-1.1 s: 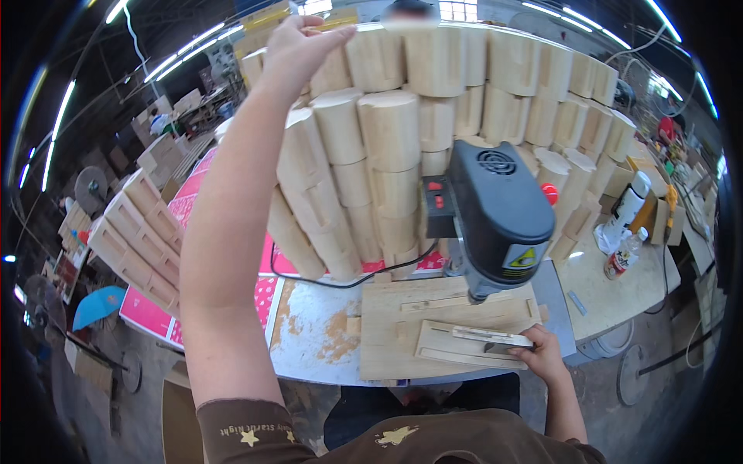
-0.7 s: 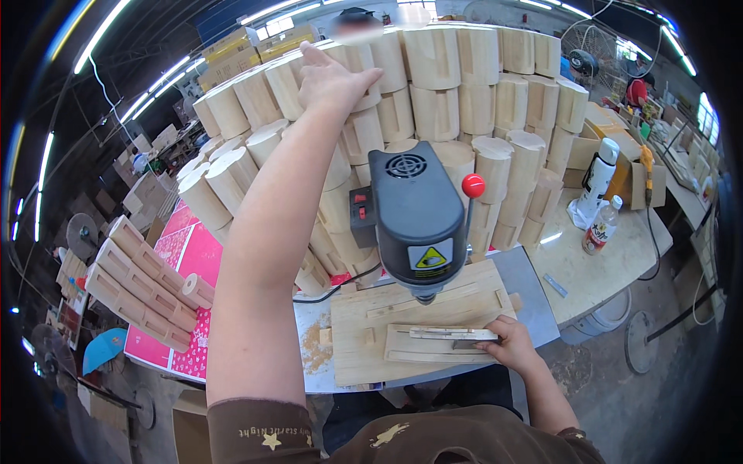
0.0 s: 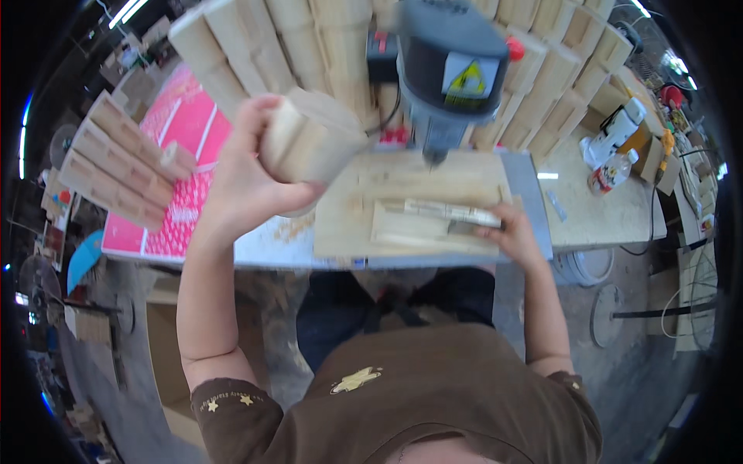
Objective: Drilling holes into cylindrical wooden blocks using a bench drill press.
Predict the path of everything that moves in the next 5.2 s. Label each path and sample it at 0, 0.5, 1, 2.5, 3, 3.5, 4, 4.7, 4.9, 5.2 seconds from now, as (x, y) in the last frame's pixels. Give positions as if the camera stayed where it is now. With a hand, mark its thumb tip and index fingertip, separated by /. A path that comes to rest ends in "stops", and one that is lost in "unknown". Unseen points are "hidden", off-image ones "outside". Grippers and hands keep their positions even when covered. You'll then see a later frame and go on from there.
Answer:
cylindrical wooden block: (311, 139) (377, 228) (374, 232) (413, 188) (409, 190) (404, 187) (435, 186) (429, 187) (434, 184) (423, 185)
wooden drilling jig with guide rail: (443, 224) (447, 226) (450, 227) (449, 190) (448, 188) (444, 187) (470, 190) (466, 189) (470, 188) (463, 191)
drill press feed lever with red knob: (513, 50) hidden hidden hidden (523, 119) (497, 168) (524, 96) (530, 91) (516, 56) hidden
left hand: (319, 179)/(289, 101) (368, 248)/(384, 202) (371, 248)/(392, 213) (391, 222)/(380, 192) (391, 220)/(380, 193) (388, 218)/(379, 196) (413, 217)/(405, 187) (411, 217)/(401, 188) (417, 213)/(407, 190) (405, 212)/(395, 193)
right hand: (478, 233)/(482, 217) (481, 223)/(478, 209) (482, 221)/(477, 206) (503, 141)/(509, 120) (516, 98)/(520, 108) (486, 172)/(487, 170) (520, 65)/(515, 69) (512, 77)/(510, 79) (501, 40)/(497, 46) (477, 184)/(483, 168)

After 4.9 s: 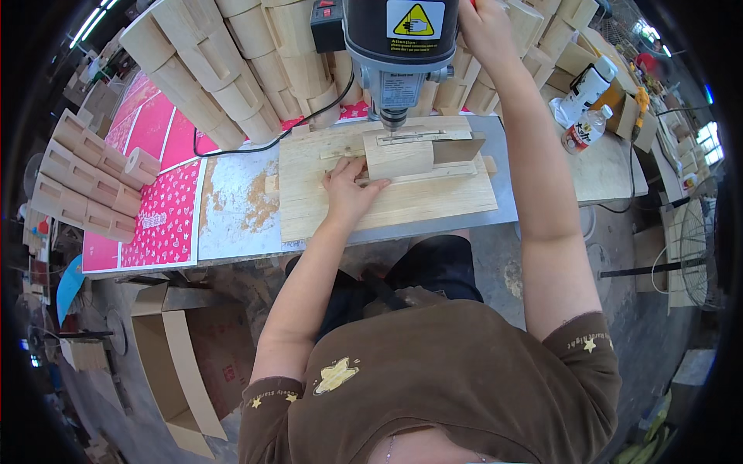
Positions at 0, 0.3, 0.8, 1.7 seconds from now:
cylindrical wooden block: (398, 153) (386, 155) (312, 183) (398, 156)
wooden drilling jig with guide rail: (437, 152) (429, 155) (407, 173) (436, 154)
left hand: (383, 184)/(370, 161) (370, 184)/(358, 166) (286, 178)/(287, 193) (388, 202)/(363, 166)
right hand: outside/(450, 2) (443, 147)/(448, 129) (439, 167)/(445, 148) (445, 157)/(445, 132)

